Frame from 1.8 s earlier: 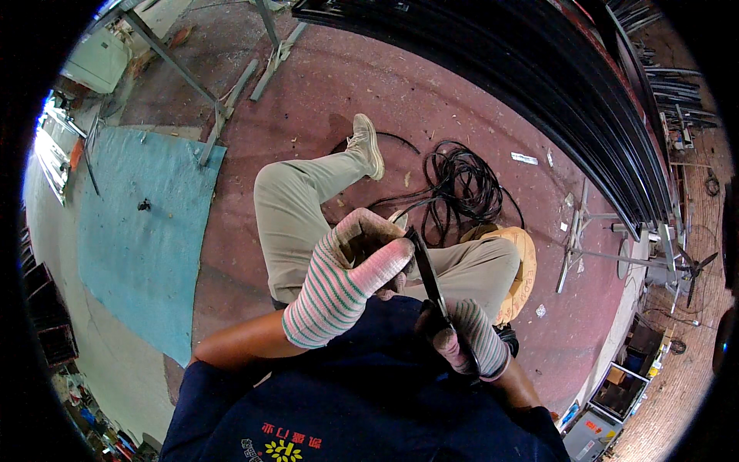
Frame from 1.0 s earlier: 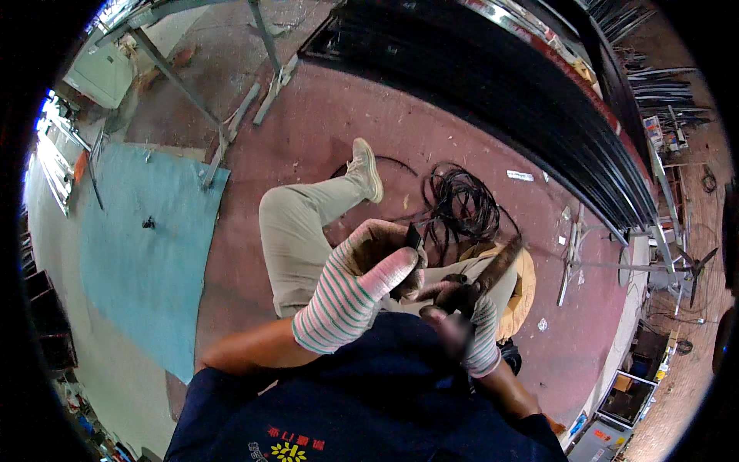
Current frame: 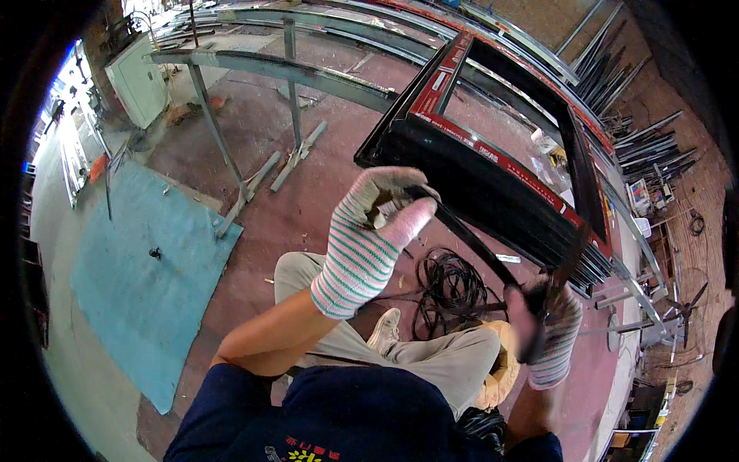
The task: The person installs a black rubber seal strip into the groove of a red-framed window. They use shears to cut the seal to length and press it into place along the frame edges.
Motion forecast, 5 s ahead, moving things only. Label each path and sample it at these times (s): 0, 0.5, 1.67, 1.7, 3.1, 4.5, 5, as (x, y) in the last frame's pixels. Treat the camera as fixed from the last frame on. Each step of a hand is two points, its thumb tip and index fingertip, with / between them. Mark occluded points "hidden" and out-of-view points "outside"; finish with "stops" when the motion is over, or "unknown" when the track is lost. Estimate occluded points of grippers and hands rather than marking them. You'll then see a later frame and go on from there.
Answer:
large black metal shears: (550, 291) (546, 191) (542, 174) (541, 173) (541, 176) (527, 159) (524, 159)
black rubber seal strip: (473, 243) (480, 176) (484, 156) (483, 155) (470, 162) (478, 150) (486, 156)
left hand: (424, 206)/(420, 182) (425, 125)/(421, 116) (420, 131)/(459, 112) (421, 131)/(459, 110) (426, 165)/(393, 79) (429, 136)/(453, 119) (441, 142)/(472, 127)
right hand: (513, 292)/(525, 291) (525, 206)/(543, 211) (520, 189)/(546, 195) (520, 188)/(546, 194) (524, 190)/(541, 195) (513, 179)/(540, 183) (512, 177)/(535, 179)

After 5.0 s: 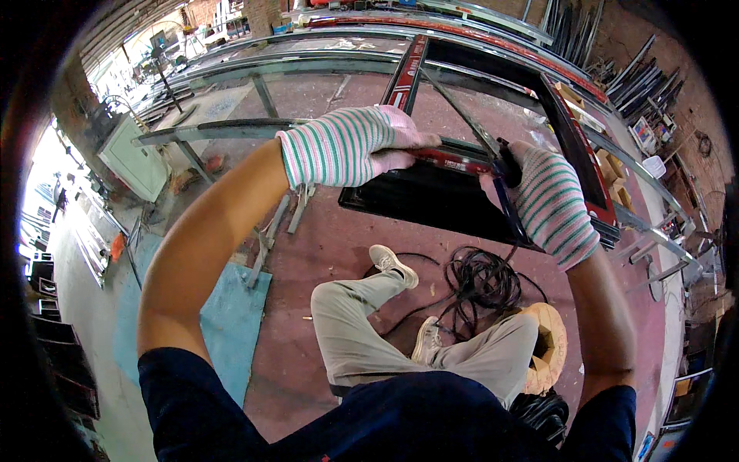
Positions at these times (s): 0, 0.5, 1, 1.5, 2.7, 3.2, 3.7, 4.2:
large black metal shears: (494, 156) (515, 163) (611, 211) (611, 211) (614, 193) (616, 207) hidden hidden
black rubber seal strip: (456, 165) (463, 173) (506, 193) (513, 193) (538, 197) (545, 197) (568, 212) (574, 214)
left hand: (410, 165)/(435, 142) (415, 168)/(431, 146) (418, 170)/(425, 146) (429, 170)/(423, 146) (494, 194)/(465, 163) (504, 193)/(482, 167) (518, 202)/(488, 173) (531, 204)/(504, 179)
right hand: (487, 177)/(511, 171) (494, 186)/(521, 178) (586, 234)/(593, 232) (587, 231)/(593, 229) (597, 222)/(599, 209) (600, 223)/(599, 207) unknown

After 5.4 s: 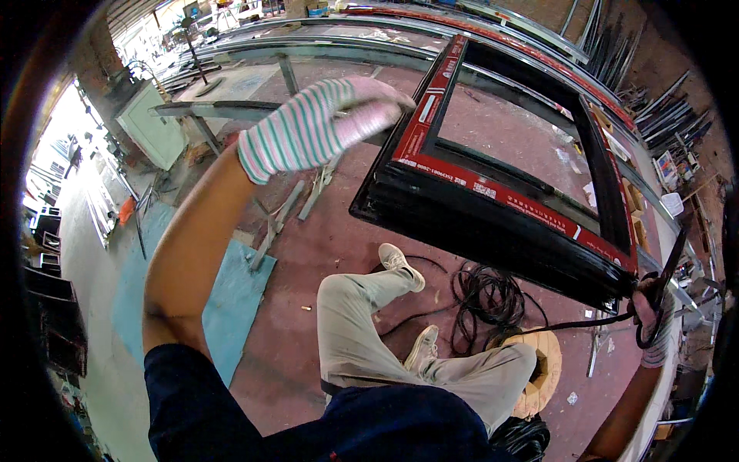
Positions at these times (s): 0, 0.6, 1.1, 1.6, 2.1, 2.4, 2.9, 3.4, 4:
large black metal shears: (658, 289) (662, 295) (662, 291) (663, 295) (666, 291) (666, 291) (665, 292) (663, 291) (663, 305)
black rubber seal strip: (508, 215) (524, 224) (504, 219) (514, 220) (526, 223) (530, 223) (537, 227) (541, 212) (558, 221)
left hand: (387, 113)/(402, 105) (428, 188)/(468, 167) (406, 164)/(436, 138) (427, 161)/(467, 143) (344, 73)/(391, 55) (369, 89)/(406, 89) (481, 196)/(481, 172) (494, 199)/(486, 170) (508, 204)/(496, 168)

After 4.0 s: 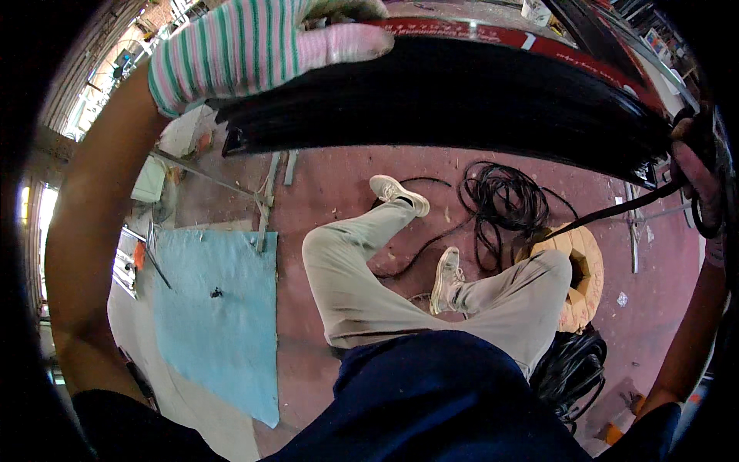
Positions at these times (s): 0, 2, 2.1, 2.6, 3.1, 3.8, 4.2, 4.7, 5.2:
large black metal shears: (704, 156) hidden hidden (681, 110) (685, 109) (678, 118) (681, 124) (678, 141) (699, 162)
black rubber seal strip: (485, 49) (603, 92) (598, 87) (584, 87) (502, 68) (486, 83) (404, 75) (367, 71) (519, 103)
left hand: (366, 49)/(349, 24) (562, 89)/(515, 56) (562, 87)/(518, 57) (549, 76)/(525, 50) (377, 56)/(376, 27) (412, 85)/(397, 29) (601, 121)/(561, 57) (562, 129)/(521, 64) (660, 132)/(633, 101)

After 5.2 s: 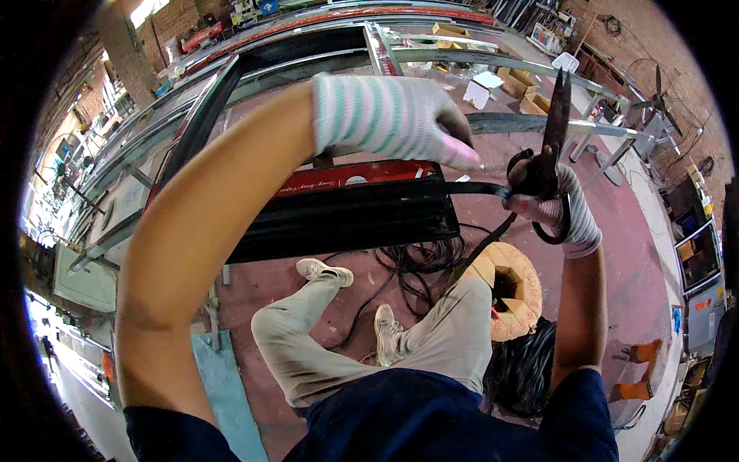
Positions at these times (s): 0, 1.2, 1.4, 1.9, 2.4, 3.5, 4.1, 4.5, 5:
large black metal shears: (547, 159) (457, 281) (457, 275) (462, 271) (457, 277) (589, 235) (581, 237) (538, 259) (484, 267)
black rubber seal strip: (358, 192) (366, 194) (363, 190) (359, 190) (359, 191) (555, 207) (244, 218) (255, 211) (255, 206)
left hand: (465, 168)/(451, 148) (485, 200)/(479, 186) (505, 180)/(488, 179) (491, 185)/(475, 184) (500, 189)/(484, 186) (557, 219)/(542, 203) (435, 208)/(452, 164) (415, 221)/(425, 197) (418, 197)/(421, 186)
right hand: (510, 207)/(514, 184) (431, 308)/(436, 304) (428, 306)/(443, 306) (430, 306)/(437, 296) (426, 299)/(439, 305) (543, 224)/(553, 221) (579, 233)/(578, 225) (525, 261)/(527, 266) (467, 298)/(465, 285)

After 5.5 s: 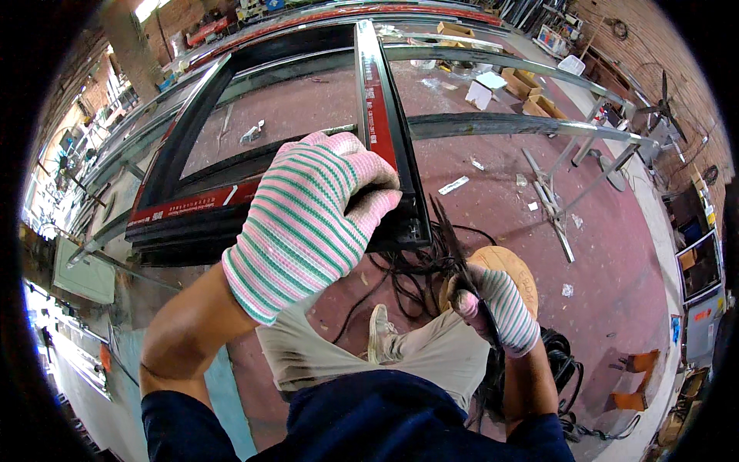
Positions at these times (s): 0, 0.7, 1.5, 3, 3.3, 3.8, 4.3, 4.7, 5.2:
large black metal shears: (462, 271) (452, 274) (450, 275) stops
left hand: (384, 196)/(378, 183) (388, 211)/(381, 197) (386, 210)/(378, 198) (387, 211)/(377, 199) (389, 212)/(380, 200) (387, 213)/(379, 198) stops
right hand: (447, 301)/(455, 293) (440, 314)/(452, 294) (440, 316)/(455, 301) (437, 313)/(450, 304) (436, 315)/(449, 305) (431, 316)/(443, 303) (432, 317)/(444, 304) (432, 315)/(444, 304) (430, 317)/(436, 298)

